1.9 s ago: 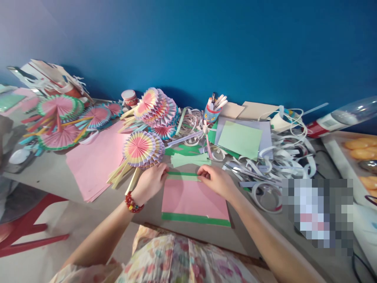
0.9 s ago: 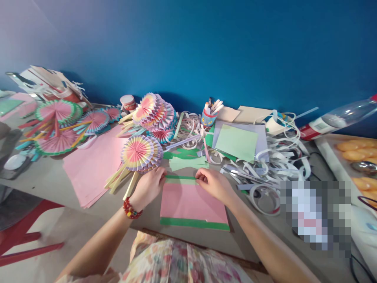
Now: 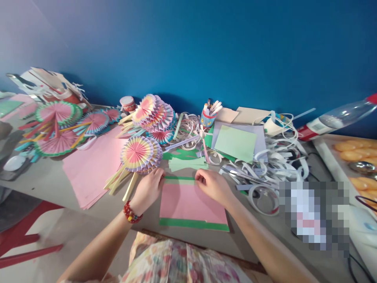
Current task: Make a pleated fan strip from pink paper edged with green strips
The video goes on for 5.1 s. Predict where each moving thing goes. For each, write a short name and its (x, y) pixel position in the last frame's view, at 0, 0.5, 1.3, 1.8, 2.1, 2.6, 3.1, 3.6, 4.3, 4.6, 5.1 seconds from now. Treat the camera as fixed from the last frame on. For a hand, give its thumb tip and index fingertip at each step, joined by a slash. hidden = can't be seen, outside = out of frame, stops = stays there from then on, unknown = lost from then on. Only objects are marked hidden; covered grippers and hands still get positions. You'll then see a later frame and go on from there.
light green paper strip: hidden hidden (185, 166) (183, 164) (189, 177) (188, 208) (183, 219) stops
left hand: (162, 178)/(165, 178) (162, 178)/(164, 179) (162, 178)/(165, 179) (165, 174)/(167, 173) (178, 177)/(178, 179) (170, 202)/(169, 205) (166, 210)/(167, 213) stops
right hand: (201, 181)/(198, 182) (201, 181)/(198, 181) (202, 173)/(198, 175) (201, 164)/(199, 167) (206, 176)/(205, 179) (207, 207)/(204, 210) (204, 216)/(201, 219) stops

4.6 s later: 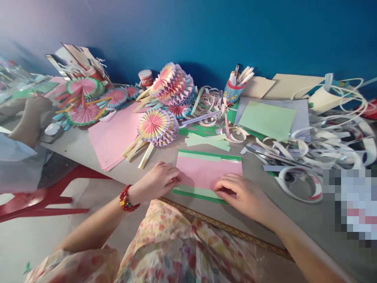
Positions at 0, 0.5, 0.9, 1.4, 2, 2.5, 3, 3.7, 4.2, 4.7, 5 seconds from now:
pink paper sheet with green edges: (209, 175) (209, 175) (209, 175) (209, 175) (209, 175) (209, 175) (209, 175) (208, 161) (209, 179) (206, 175) (209, 180)
left hand: (180, 180)/(180, 183) (179, 181)/(179, 183) (179, 180)/(179, 183) (180, 180)/(179, 183) (175, 179)/(176, 182) (172, 195)/(184, 196) (168, 196)/(178, 198) (184, 205)/(189, 185) (185, 201)/(187, 184) (180, 191)/(186, 182) (181, 191)/(186, 183)
right hand: (217, 189)/(218, 194) (219, 190)/(220, 194) (219, 191)/(219, 193) (220, 191)/(220, 193) (219, 191)/(219, 196) (220, 193)/(218, 196) (221, 195)/(218, 196) (234, 151)/(229, 154) (227, 147)/(223, 146) (220, 140)/(220, 140) (224, 134)/(224, 140)

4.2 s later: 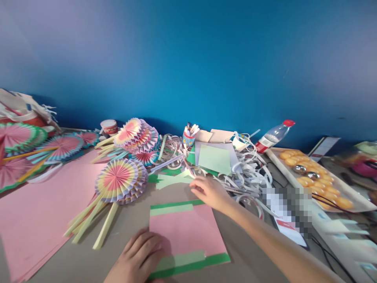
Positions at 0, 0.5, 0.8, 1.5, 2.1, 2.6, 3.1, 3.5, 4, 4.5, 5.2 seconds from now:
pink paper sheet with green edges: (186, 234) (183, 230) (187, 237) (187, 237) (183, 244) (180, 241) stops
light green paper strip: (176, 179) (174, 179) (176, 177) (199, 206) (196, 220) (200, 219) (208, 217) (205, 213) (203, 211) stops
left hand: (165, 280)/(164, 251) (158, 264)/(163, 247) (158, 264)/(163, 248) (169, 250)/(188, 235) (181, 233)/(188, 227) (183, 232)/(190, 227) (184, 227)/(187, 225) (184, 224)/(188, 221) (183, 220)/(187, 219) (183, 221)/(187, 216) (182, 222)/(187, 215)
right hand: (195, 190)/(191, 188) (188, 182)/(188, 183) (190, 177)/(191, 183) (218, 215)/(215, 216) (217, 220)/(213, 223) (213, 221)/(204, 218) (214, 213)/(213, 215) (209, 206)/(210, 209) (206, 204)/(207, 207) stops

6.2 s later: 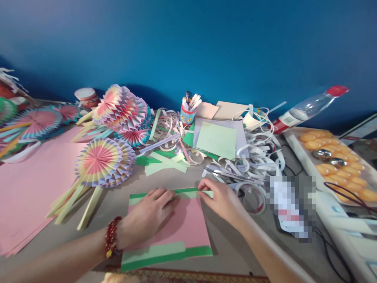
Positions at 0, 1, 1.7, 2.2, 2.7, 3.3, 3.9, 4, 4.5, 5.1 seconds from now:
light green paper strip: (195, 194) (197, 196) (197, 194) (217, 195) (214, 202) (192, 201) (191, 196) stops
left hand: (170, 207)/(178, 202) (166, 211)/(175, 207) (174, 205)/(181, 203) (211, 203)/(210, 192) (207, 196)/(206, 198) (188, 205)/(191, 207) (183, 201)/(188, 205) stops
right hand: (202, 192)/(201, 192) (211, 185)/(207, 184) (217, 205)/(210, 194) (246, 182)/(239, 180) (235, 205)/(229, 202) (198, 223)/(191, 215) (197, 214)/(191, 200) stops

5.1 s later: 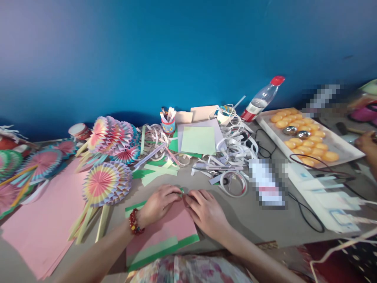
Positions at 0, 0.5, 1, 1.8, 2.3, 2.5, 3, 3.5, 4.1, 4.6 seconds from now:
pink paper sheet with green edges: (161, 229) (161, 229) (161, 229) (161, 229) (161, 229) (161, 229) (161, 229) (160, 226) (161, 222) (161, 220)
light green paper strip: (183, 193) (182, 193) (182, 193) (176, 197) (194, 189) (194, 190) (202, 193) (197, 199) (190, 218) (188, 232)
left hand: (175, 198)/(182, 201) (174, 197)/(181, 200) (175, 197)/(182, 200) (174, 208)/(181, 190) (177, 199)/(183, 195) (179, 199)/(183, 195) (178, 199)/(182, 195) (178, 203)/(185, 193) (182, 218)/(183, 219) (171, 250)/(178, 241)
right hand: (189, 206)/(184, 199) (189, 207)/(185, 201) (185, 205)/(183, 195) (189, 206)/(183, 185) (196, 186)/(194, 176) (199, 187)/(195, 183) (208, 190)/(206, 190) (207, 200)/(203, 195) (195, 218)/(192, 216) (193, 229)/(191, 231)

